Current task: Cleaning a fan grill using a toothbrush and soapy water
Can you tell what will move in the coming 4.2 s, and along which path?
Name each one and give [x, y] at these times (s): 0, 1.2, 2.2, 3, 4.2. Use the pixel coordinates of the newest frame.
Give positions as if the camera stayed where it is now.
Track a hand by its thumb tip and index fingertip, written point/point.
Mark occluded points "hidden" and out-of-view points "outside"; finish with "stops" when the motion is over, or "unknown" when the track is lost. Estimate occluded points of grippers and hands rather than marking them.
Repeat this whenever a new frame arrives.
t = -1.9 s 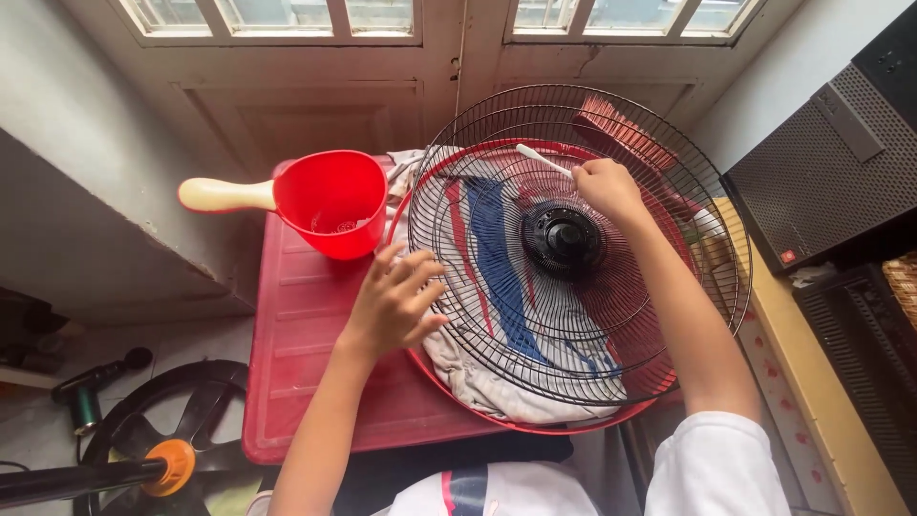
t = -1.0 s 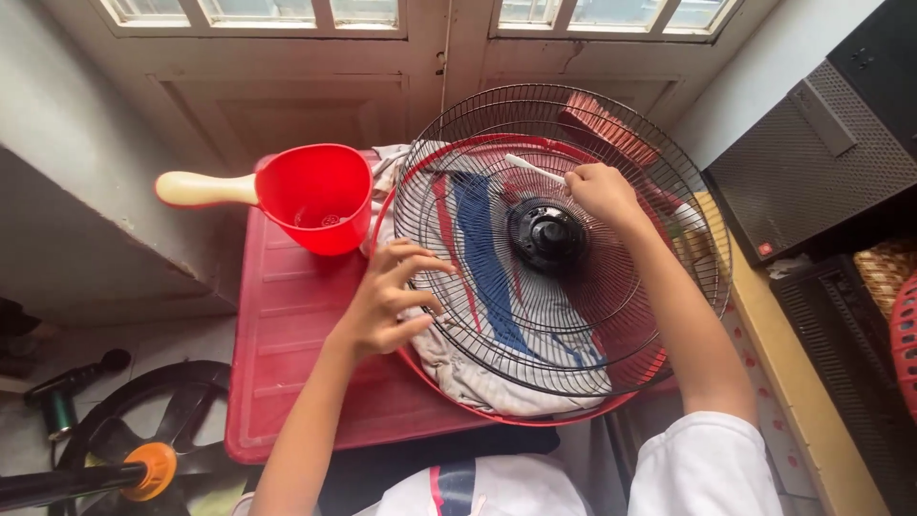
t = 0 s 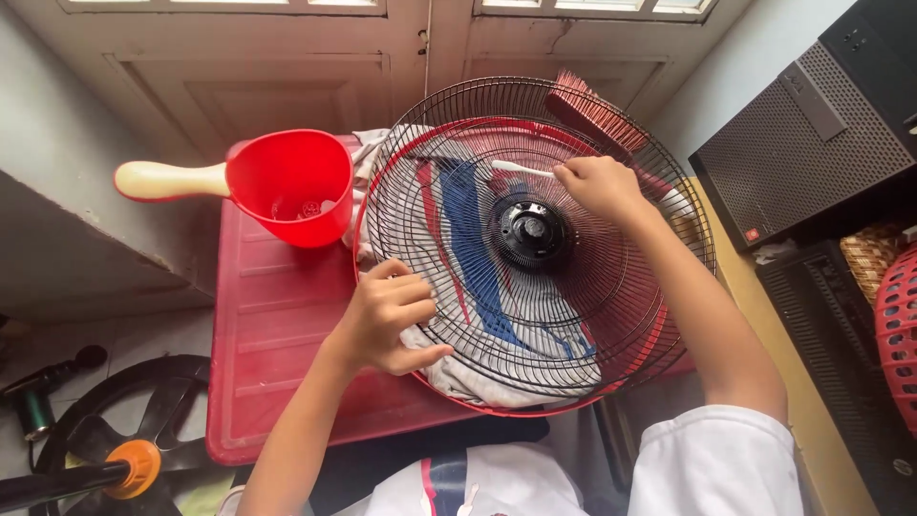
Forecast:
black wire fan grill: [533, 232] [534, 222] [535, 220] [528, 216] [522, 216]
white toothbrush: [536, 172] [502, 185] [530, 161] [561, 150] [544, 166]
left hand: [457, 349]/[416, 328] [446, 311]/[415, 309] [483, 356]/[486, 317] [419, 287]/[410, 297] [414, 292]/[402, 301]
right hand: [557, 171]/[567, 189] [517, 167]/[538, 171] [548, 156]/[570, 167] [572, 155]/[586, 172] [557, 171]/[570, 182]

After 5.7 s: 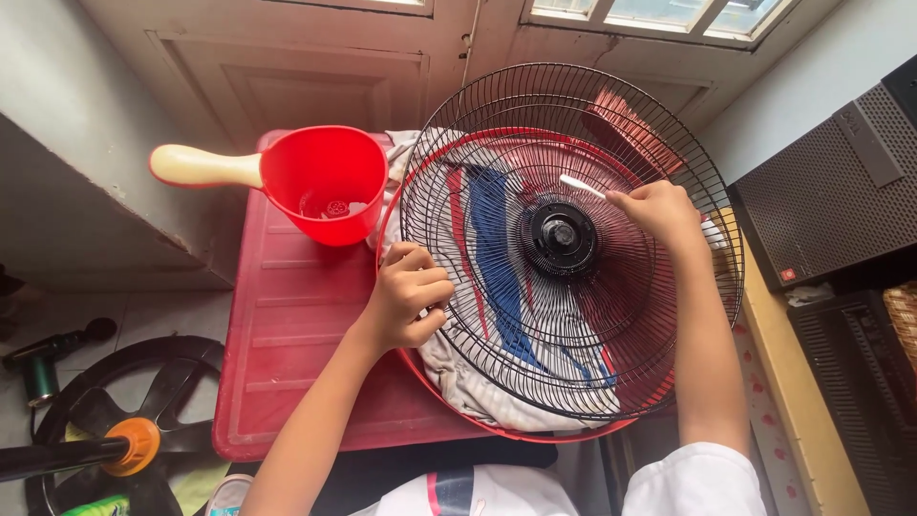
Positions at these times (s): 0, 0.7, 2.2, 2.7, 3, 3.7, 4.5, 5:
white toothbrush: [595, 192] [595, 200] [598, 163] [598, 189] [598, 163] [599, 163] [592, 167] [607, 202]
left hand: [443, 302]/[434, 309] [446, 302]/[436, 310] [446, 301]/[437, 309] [446, 301]/[437, 309] [446, 301]/[438, 309] [445, 309]/[443, 304] [438, 302]/[435, 300] [428, 282]/[424, 281]
right hand: [610, 198]/[626, 224] [613, 206]/[631, 230] [612, 171]/[621, 195] [615, 196]/[627, 217] [615, 170]/[622, 193] [619, 166]/[629, 197] [611, 173]/[625, 186] [627, 199]/[654, 222]

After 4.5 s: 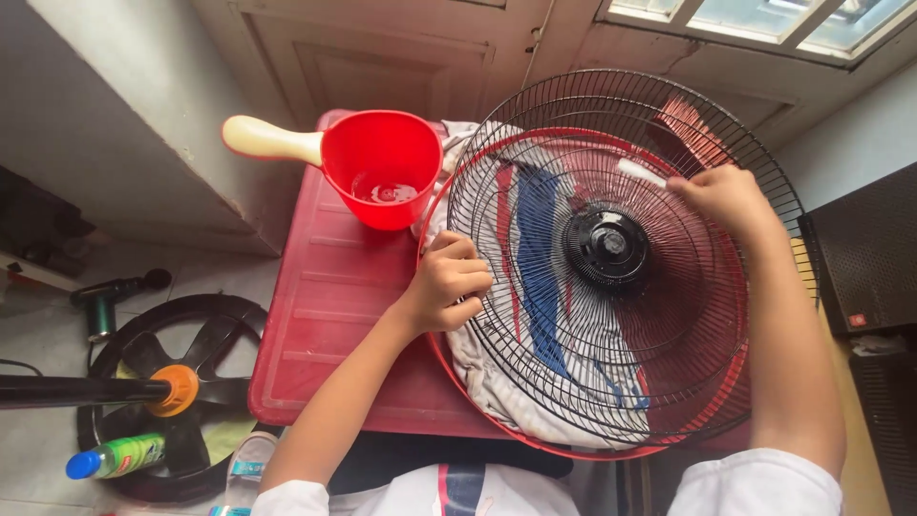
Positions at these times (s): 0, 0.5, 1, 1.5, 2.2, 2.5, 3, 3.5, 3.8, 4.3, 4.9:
white toothbrush: [653, 178] [664, 216] [661, 218] [666, 216] [665, 218] [680, 186] [670, 209] [673, 207] [677, 201] [676, 187] [662, 206]
left hand: [478, 297]/[474, 294] [470, 275]/[465, 273] [466, 255]/[457, 271] [468, 248]/[461, 267] [472, 258]/[465, 263] [474, 257]/[465, 263] [471, 257]/[467, 261] [483, 275]/[485, 273] [506, 326]/[491, 313] [497, 322]/[484, 315] [492, 318]/[481, 311]
right hand: [673, 187]/[687, 202] [687, 216]/[713, 244] [681, 224]/[696, 248] [682, 216]/[703, 249] [683, 225]/[699, 251] [701, 195]/[712, 218] [687, 216]/[699, 229] [693, 214]/[708, 226] [695, 207]/[716, 219] [696, 197]/[710, 215] [688, 210]/[704, 230]

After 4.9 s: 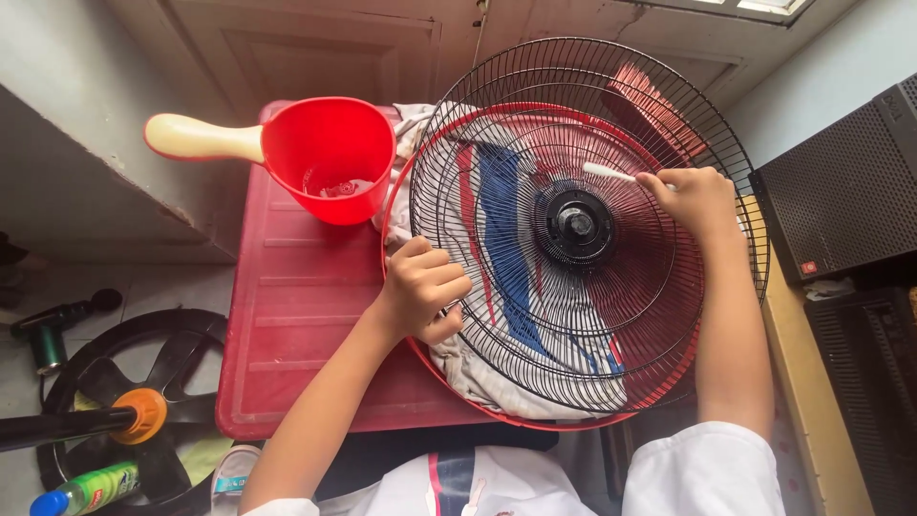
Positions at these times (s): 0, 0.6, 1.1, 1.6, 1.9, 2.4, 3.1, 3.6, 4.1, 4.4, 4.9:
white toothbrush: [620, 175] [624, 157] [616, 181] [617, 177] [613, 187] [615, 183] [621, 192] [621, 178] [626, 155] [616, 192] [616, 189]
right hand: [645, 177]/[662, 195] [642, 163]/[654, 185] [638, 185]/[655, 211] [632, 182]/[650, 209] [636, 193]/[655, 220] [632, 189]/[647, 214] [640, 196]/[655, 220] [637, 181]/[654, 208] [643, 157]/[656, 179] [637, 198]/[655, 223] [635, 196]/[653, 222]

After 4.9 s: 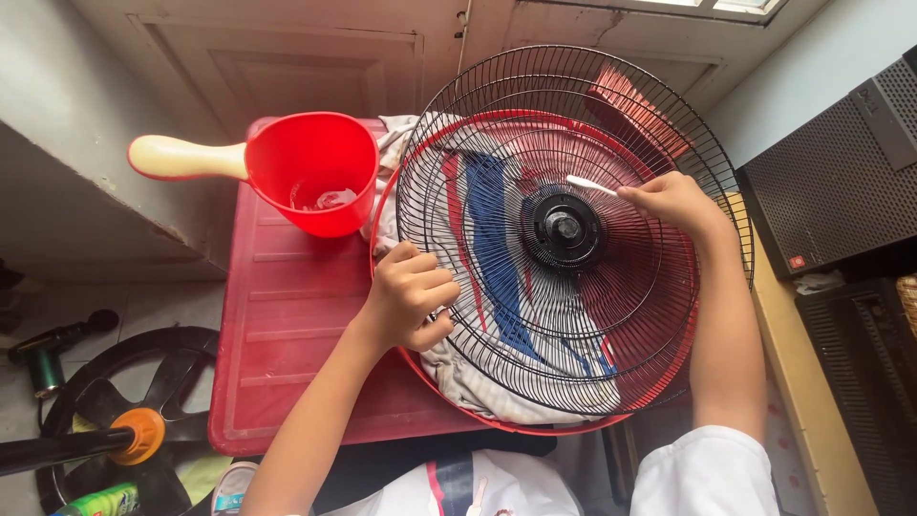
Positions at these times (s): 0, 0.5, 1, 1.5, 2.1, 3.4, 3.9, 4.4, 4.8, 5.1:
white toothbrush: [603, 189] [604, 187] [605, 194] [607, 172] [613, 151] [492, 55] [354, 84] [330, 138] [308, 164] [306, 157]
left hand: [450, 307]/[440, 306] [448, 308]/[437, 300] [447, 307]/[436, 299] [447, 305]/[437, 306] [449, 306]/[437, 305] [444, 306]/[439, 297] [444, 291]/[435, 293] stops
right hand: [622, 195]/[642, 220] [620, 191]/[638, 214] [623, 199]/[645, 225] [623, 178]/[638, 204] [630, 155]/[643, 180] [495, 111]/[493, 72] [332, 56]/[351, 96] [318, 127]/[350, 125] [297, 156]/[324, 159] [304, 140]/[329, 148]

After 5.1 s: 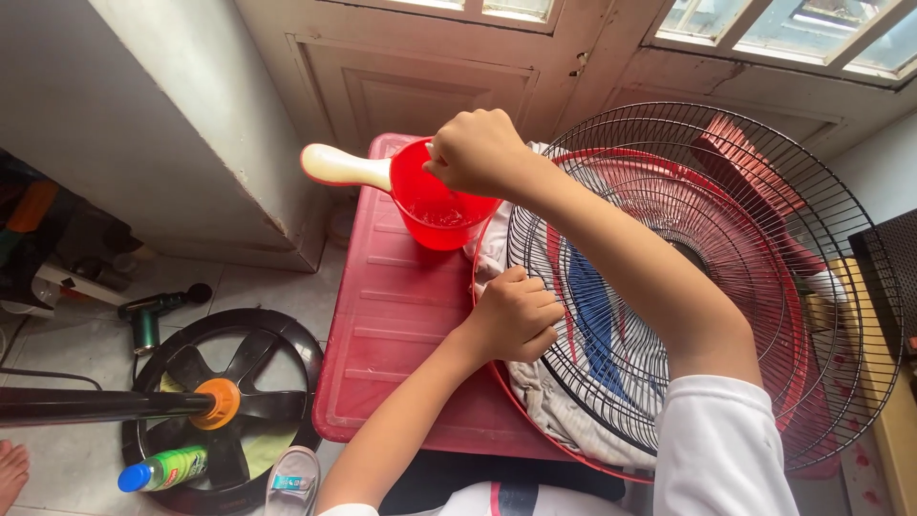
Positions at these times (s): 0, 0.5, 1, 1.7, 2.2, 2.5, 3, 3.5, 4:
black wire fan grill: [676, 275] [676, 276] [667, 268] [645, 269] [649, 268] [653, 264] [647, 247] [636, 233] [636, 232]
white toothbrush: [441, 179] [441, 169] [438, 165] [442, 178] [446, 172] [443, 167] [438, 159] [435, 174] [448, 186]
left hand: [554, 320]/[541, 323] [557, 320]/[544, 324] [560, 320]/[547, 322] [557, 312]/[547, 316] [553, 314]/[546, 315] [552, 318]/[550, 310] [547, 315]/[543, 310] stops
right hand: [441, 164]/[464, 173] [439, 159]/[460, 170] [431, 160]/[454, 171] [433, 173]/[452, 187] [441, 160]/[452, 172] [440, 157]/[451, 161] [433, 146]/[447, 163] [434, 165]/[461, 168] [465, 176]/[471, 183]

